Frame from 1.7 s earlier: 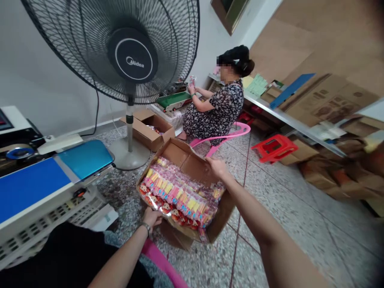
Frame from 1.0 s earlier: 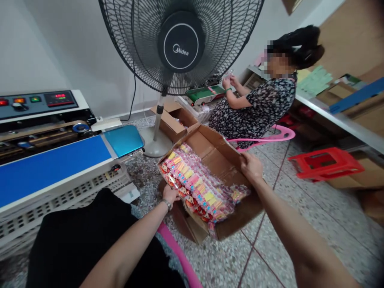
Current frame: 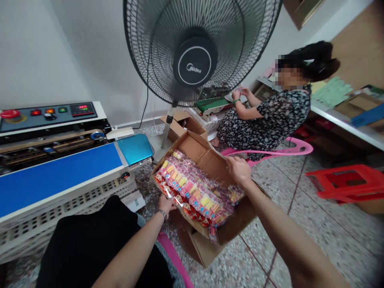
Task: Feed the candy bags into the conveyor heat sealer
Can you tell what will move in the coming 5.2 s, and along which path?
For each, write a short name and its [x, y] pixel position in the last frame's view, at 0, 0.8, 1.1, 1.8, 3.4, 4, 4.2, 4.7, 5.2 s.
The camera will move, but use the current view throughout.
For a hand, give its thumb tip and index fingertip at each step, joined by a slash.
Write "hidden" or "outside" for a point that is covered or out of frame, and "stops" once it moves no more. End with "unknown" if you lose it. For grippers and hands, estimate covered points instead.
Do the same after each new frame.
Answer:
shallow cardboard box of candy bags: [205, 187] [219, 208] [222, 210] [222, 213] [223, 213] [229, 215] [232, 215] [230, 214] [232, 219]
left hand: [173, 194]/[173, 193] [183, 206]/[183, 207] [186, 204]/[186, 204] [184, 210]/[183, 209] [186, 219]/[184, 219] [227, 180]/[238, 174] [226, 183]/[237, 176] [225, 181]/[235, 176] [222, 182]/[235, 177]
right hand: [227, 161]/[224, 158] [248, 182]/[245, 178] [253, 181]/[250, 177] [255, 189]/[250, 182] [260, 210]/[254, 199] [244, 229]/[234, 211] [252, 237]/[251, 224] [243, 227]/[249, 221] [220, 212]/[225, 201]

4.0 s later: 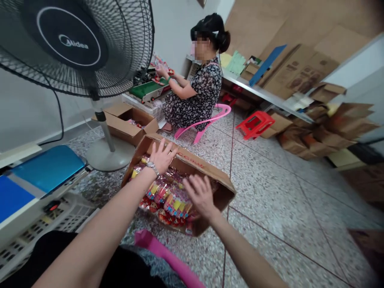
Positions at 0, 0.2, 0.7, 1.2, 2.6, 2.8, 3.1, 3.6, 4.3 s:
left hand: [170, 159]/[178, 149] [170, 160]/[178, 150] [168, 160]/[176, 152] [166, 161]/[176, 152] [163, 161]/[175, 152] stops
right hand: [193, 190]/[184, 180] [204, 191]/[202, 183] [197, 188]/[201, 181] [178, 186]/[181, 175] unknown

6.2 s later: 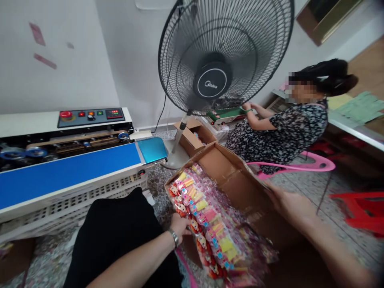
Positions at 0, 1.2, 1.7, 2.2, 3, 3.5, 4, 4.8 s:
shallow cardboard box of candy bags: [235, 220] [168, 159] [199, 164] [200, 180] [187, 169] [175, 158] [166, 151] [160, 156]
brown cardboard carton with flaps: [191, 254] [191, 254] [191, 254] [191, 254] [191, 254] [191, 254] [238, 246] hidden
left hand: [194, 221]/[193, 217] [127, 187]/[125, 184] [151, 167]/[154, 169] [145, 181]/[146, 180] [163, 197]/[164, 189] unknown

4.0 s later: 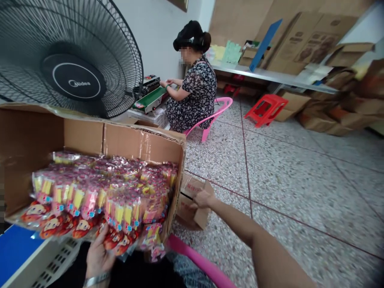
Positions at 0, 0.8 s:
shallow cardboard box of candy bags: [96, 176] [94, 185]
left hand: [111, 228]/[111, 219] [105, 232]/[101, 225]

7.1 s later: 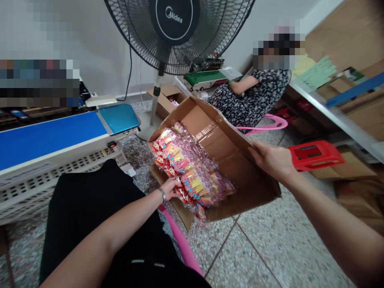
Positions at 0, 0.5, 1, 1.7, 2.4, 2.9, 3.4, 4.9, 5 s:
shallow cardboard box of candy bags: [210, 160] [222, 182] [213, 181] [209, 180] [209, 178] [205, 177] [202, 177] [206, 175] [206, 175]
left hand: [182, 180]/[183, 181] [191, 203]/[190, 196] unknown
right hand: [249, 146]/[249, 142] [259, 165]/[256, 160] [237, 164]/[233, 159] [232, 159]/[230, 155] [230, 157]/[230, 154] [224, 158]/[224, 159] [219, 158]/[219, 157] [196, 181]/[202, 180] [195, 181]/[201, 179]

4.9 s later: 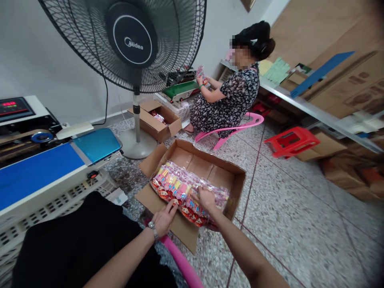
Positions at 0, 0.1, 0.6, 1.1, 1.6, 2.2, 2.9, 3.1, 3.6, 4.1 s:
bunch of candy bags: [193, 206] [193, 206] [196, 205] [161, 203] [46, 218] outside outside outside outside outside
single candy bag: hidden hidden hidden hidden hidden hidden [69, 149] [57, 154] outside outside
single candy bag: hidden hidden hidden hidden hidden hidden hidden hidden outside [66, 154]
left hand: [168, 222]/[177, 204] [167, 222]/[176, 204] [171, 215]/[175, 199] [171, 208]/[174, 192] [46, 224]/[53, 200] outside outside outside outside outside
right hand: [192, 193]/[198, 190] [191, 193]/[196, 189] [199, 191]/[203, 191] [156, 194]/[160, 186] [76, 196]/[81, 184] outside/[2, 201] [75, 141]/[77, 143] [61, 144]/[63, 145] outside/[6, 175] [63, 142]/[64, 143]

